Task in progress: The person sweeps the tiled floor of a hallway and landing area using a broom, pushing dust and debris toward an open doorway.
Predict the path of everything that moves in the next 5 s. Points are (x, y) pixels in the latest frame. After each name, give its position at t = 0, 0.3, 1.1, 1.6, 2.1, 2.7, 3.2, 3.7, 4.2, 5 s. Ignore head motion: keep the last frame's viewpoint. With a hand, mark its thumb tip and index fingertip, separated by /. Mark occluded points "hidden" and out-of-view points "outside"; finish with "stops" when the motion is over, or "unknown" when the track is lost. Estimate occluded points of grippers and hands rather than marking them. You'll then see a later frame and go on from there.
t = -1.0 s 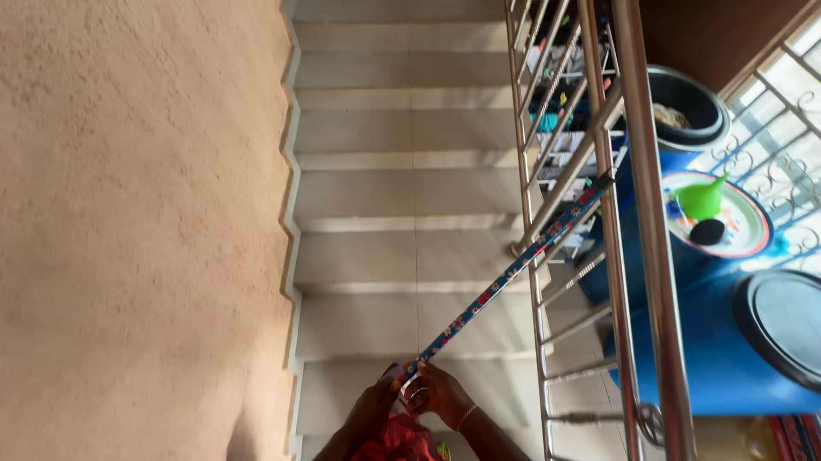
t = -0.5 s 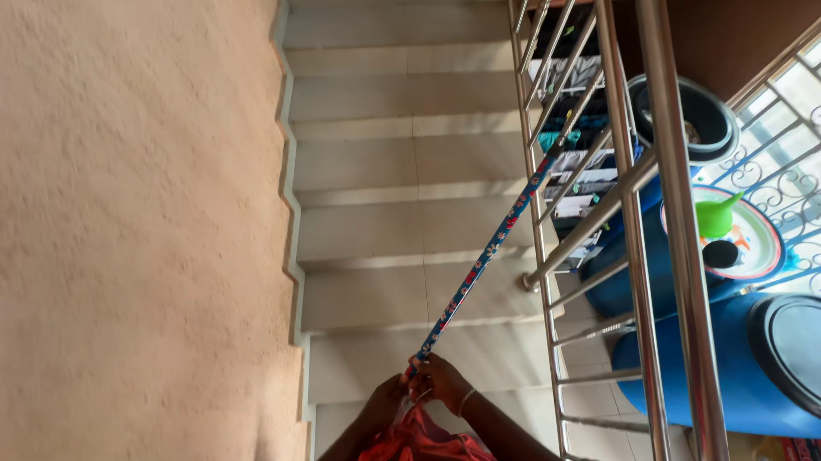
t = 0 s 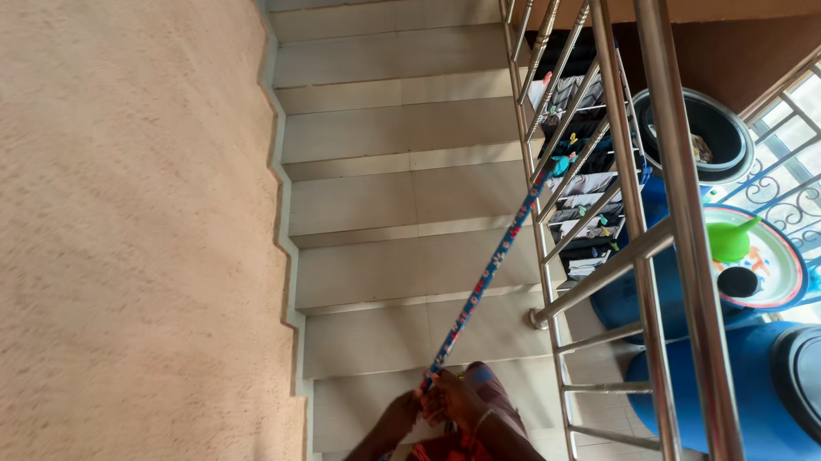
broom with blue floral handle: (477, 293) (489, 236) (474, 118) (458, 59) outside outside outside outside outside outside
left hand: (423, 389)/(428, 404) (429, 331)/(434, 354) (402, 205)/(409, 223) (397, 146)/(405, 168) (405, 47)/(406, 66) outside outside outside outside outside
right hand: (436, 375)/(426, 380) (449, 312)/(438, 322) (418, 171)/(409, 194) (407, 101)/(402, 118) outside/(412, 12) outside outside outside outside outside

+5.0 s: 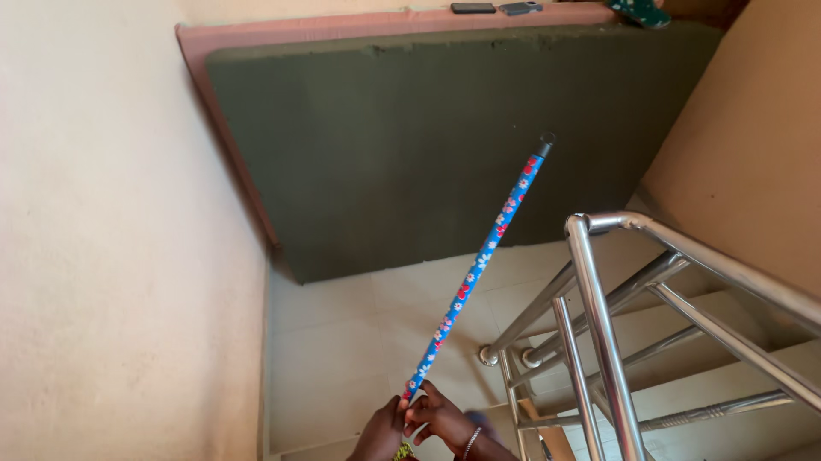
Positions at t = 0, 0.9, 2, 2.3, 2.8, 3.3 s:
broom with blue floral handle: (459, 300) (526, 207) (627, 136) (671, 139) (742, 184) (765, 240)
left hand: (403, 400)/(405, 415) (446, 276)/(443, 282) (553, 143)/(540, 153) (593, 129)/(581, 140) (663, 157)/(656, 165) (712, 201)/(707, 206)
right hand: (410, 414)/(406, 392) (454, 263)/(451, 255) (558, 132)/(554, 141) (597, 133)/(590, 141) (673, 157)/(662, 159) (750, 194)/(738, 193)

